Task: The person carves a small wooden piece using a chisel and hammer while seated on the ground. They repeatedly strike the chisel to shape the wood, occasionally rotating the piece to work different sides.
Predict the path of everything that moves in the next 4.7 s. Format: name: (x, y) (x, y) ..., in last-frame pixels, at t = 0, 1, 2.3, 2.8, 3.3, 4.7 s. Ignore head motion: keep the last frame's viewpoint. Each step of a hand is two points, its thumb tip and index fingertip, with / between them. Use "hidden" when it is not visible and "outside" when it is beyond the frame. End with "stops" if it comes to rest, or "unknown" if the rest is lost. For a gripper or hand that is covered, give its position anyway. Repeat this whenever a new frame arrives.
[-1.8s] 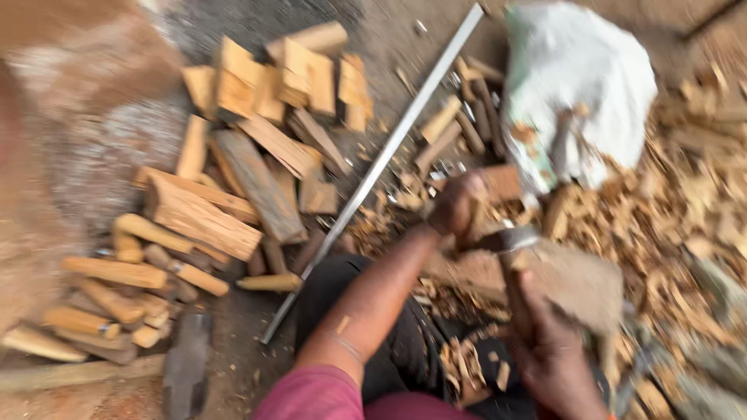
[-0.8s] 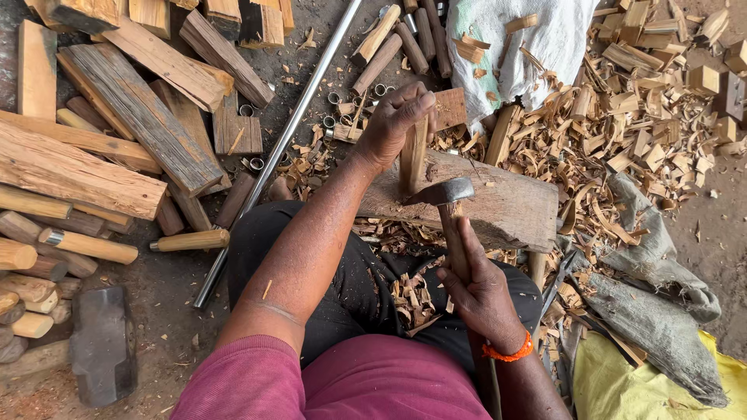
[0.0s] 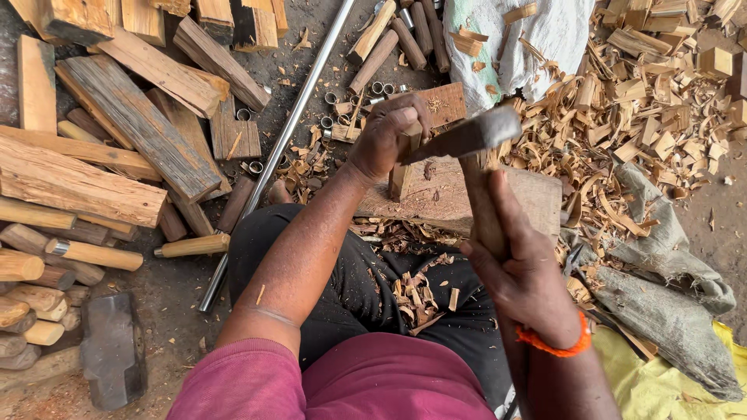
small carved wooden handle piece: (404, 161) (399, 164) hidden (315, 41) (594, 158) (408, 146)
adze hammer with wooden handle: (481, 187) (466, 197) (447, 175) (448, 173) (455, 200) (469, 215)
right hand: (492, 249)/(541, 170) (464, 255)/(497, 178) (433, 219)/(457, 164) (433, 218)/(460, 164) (438, 222)/(462, 177) (455, 262)/(486, 207)

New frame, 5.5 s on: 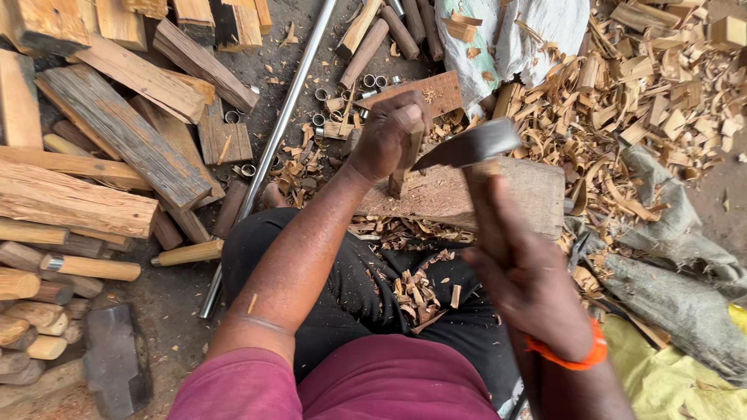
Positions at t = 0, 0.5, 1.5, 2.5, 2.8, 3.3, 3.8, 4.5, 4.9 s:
small carved wooden handle piece: (406, 157) (397, 146) (396, 146) (404, 150) (408, 153) (406, 151) (407, 150) (406, 147) (408, 153)
adze hammer with wooden handle: (484, 192) (559, 190) (490, 193) (468, 200) (632, 242) (637, 235) (684, 223) (481, 202) (580, 243)
left hand: (413, 114)/(417, 132) (401, 93)/(413, 116) (399, 91)/(411, 117) (406, 100)/(418, 123) (414, 105)/(425, 125) (410, 102)/(419, 121) (408, 101)/(418, 122) (409, 100)/(415, 117) (412, 102)/(413, 122)
right hand: (477, 256)/(511, 175) (526, 228)/(566, 159) (475, 243)/(505, 184) (468, 259)/(491, 192) (550, 294)/(668, 211) (545, 283)/(630, 215) (528, 272)/(573, 213) (473, 260)/(496, 202) (501, 280)/(581, 195)

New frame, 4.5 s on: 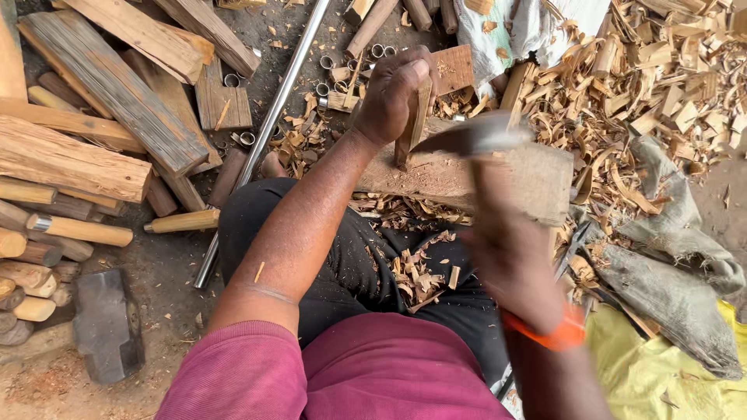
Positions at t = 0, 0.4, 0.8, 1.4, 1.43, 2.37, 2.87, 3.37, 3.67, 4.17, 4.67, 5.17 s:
small carved wooden handle piece: (413, 123) (416, 128) (398, 112) (417, 128) (417, 129) (418, 127) (419, 127) (419, 127) (418, 125) (415, 125) (414, 123) (411, 129)
adze hammer with wooden handle: (490, 181) (594, 226) (447, 191) (569, 169) (518, 156) outside (741, 222) (735, 223) (509, 175) (483, 178) (447, 188) (682, 194)
left hand: (421, 71)/(425, 91) (423, 73)/(422, 96) (402, 45)/(418, 70) (429, 75)/(437, 99) (431, 75)/(438, 100) (430, 72)/(437, 96) (429, 71)/(437, 94) (430, 69)/(440, 91) (425, 64)/(439, 86) (421, 61)/(433, 86) (418, 54)/(426, 77) (425, 74)/(430, 96)
right hand: (477, 241)/(507, 182) (507, 261)/(602, 175) (449, 242)/(463, 183) (517, 224)/(570, 147) (500, 218)/(521, 138) (596, 243)/(620, 225) (551, 247)/(619, 183) (585, 295)/(597, 347) (500, 242)/(536, 179) (476, 238)/(508, 171) (451, 237)/(461, 176) (552, 242)/(640, 169)

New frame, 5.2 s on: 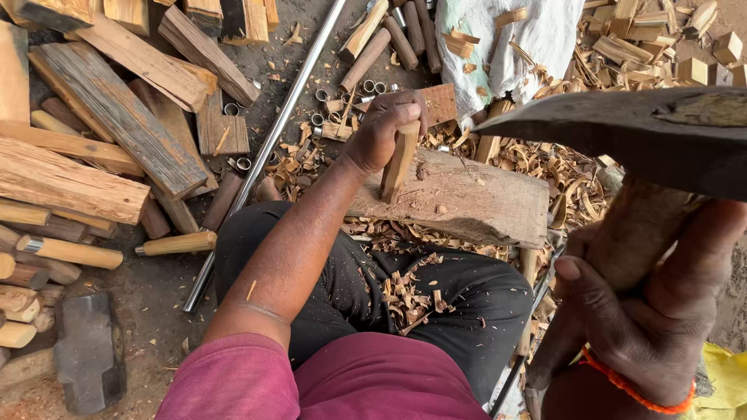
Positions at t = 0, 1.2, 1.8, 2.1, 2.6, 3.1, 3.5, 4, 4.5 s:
small carved wooden handle piece: (400, 160) (403, 163) (402, 163) (405, 163) (405, 162) (402, 159) (400, 156) (395, 150) (390, 144)
adze hammer with wooden handle: (640, 222) (481, 190) (461, 201) (644, 228) (668, 232) (618, 232) (511, 222) (474, 207) (463, 201)
left hand: (414, 111)/(418, 131) (414, 116)/(420, 133) (415, 109)/(420, 128) (417, 115)/(421, 131) (416, 113)/(420, 131) (409, 109)/(420, 123) (406, 103)/(418, 116) (404, 98)/(404, 108) (392, 83)/(402, 105)
right hand: (531, 265)/(603, 199) (494, 252)/(531, 183) (459, 250)/(486, 181) (569, 294)/(685, 332) (524, 268)/(563, 228) (519, 273)/(581, 216) (478, 270)/(520, 205) (460, 252)/(483, 194) (451, 240)/(479, 189)

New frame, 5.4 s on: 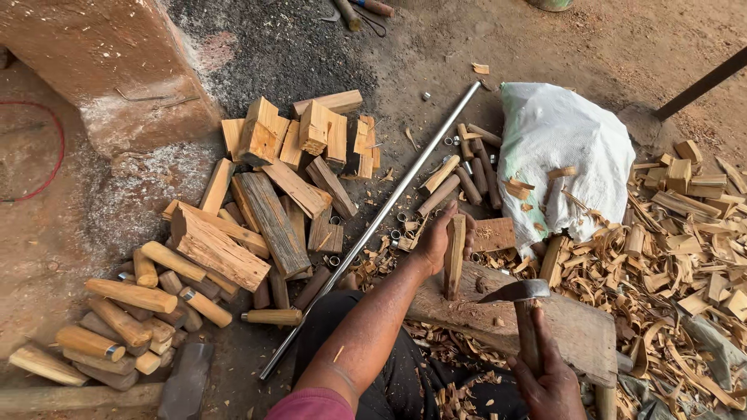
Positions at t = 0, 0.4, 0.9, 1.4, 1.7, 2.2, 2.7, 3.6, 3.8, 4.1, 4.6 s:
small carved wooden handle piece: (454, 255) (463, 258) (468, 268) (457, 271) (456, 268) (458, 269) (457, 267) (458, 268) (456, 267) (461, 270) (464, 267)
adze hammer with wooden handle: (526, 322) (533, 329) (535, 343) (536, 342) (536, 342) (536, 344) (529, 339) (535, 346) stops
left hand: (450, 201)/(471, 229) (456, 208)/(482, 224) (481, 231)/(473, 227) (483, 233)/(472, 227) (480, 226)/(468, 228) (477, 225)/(474, 227) (470, 228)/(472, 232) (459, 211)/(480, 243) (456, 212)/(484, 241) (475, 231)/(484, 242) (468, 221)/(483, 239)
right hand: (510, 359)/(537, 311) (516, 368)/(545, 319) (518, 377)/(552, 324) (518, 376)/(552, 323) (527, 367)/(561, 322) (516, 371)/(542, 328) (509, 366)/(532, 330) (515, 372)/(529, 338) stops

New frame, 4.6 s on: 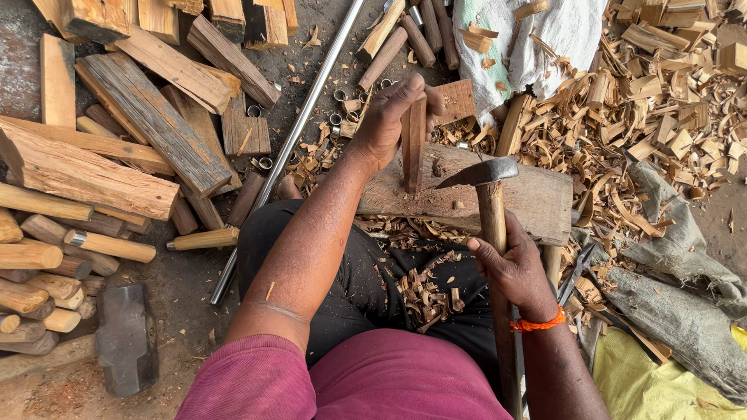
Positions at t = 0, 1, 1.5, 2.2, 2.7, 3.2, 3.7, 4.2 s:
small carved wooden handle piece: (413, 142) (413, 149) (416, 149) (418, 150) (417, 149) (410, 133) (410, 135) outside
adze hammer with wooden handle: (491, 212) (485, 210) (448, 210) (519, 225) (486, 218) (478, 224) (475, 219) (468, 209)
left hand: (414, 83)/(433, 104) (420, 96)/(430, 119) (423, 106)/(432, 123) (430, 97)/(431, 113) (425, 94)/(426, 106) (413, 77)/(422, 77) (420, 92)/(399, 81) (349, 43)/(344, 37)
right hand: (470, 242)/(481, 211) (472, 250)/(506, 190) (445, 253)/(458, 193) (493, 271)/(522, 206) (468, 262)/(492, 203) (463, 260)/(489, 206) (460, 256)/(486, 203) (451, 250)/(478, 194)

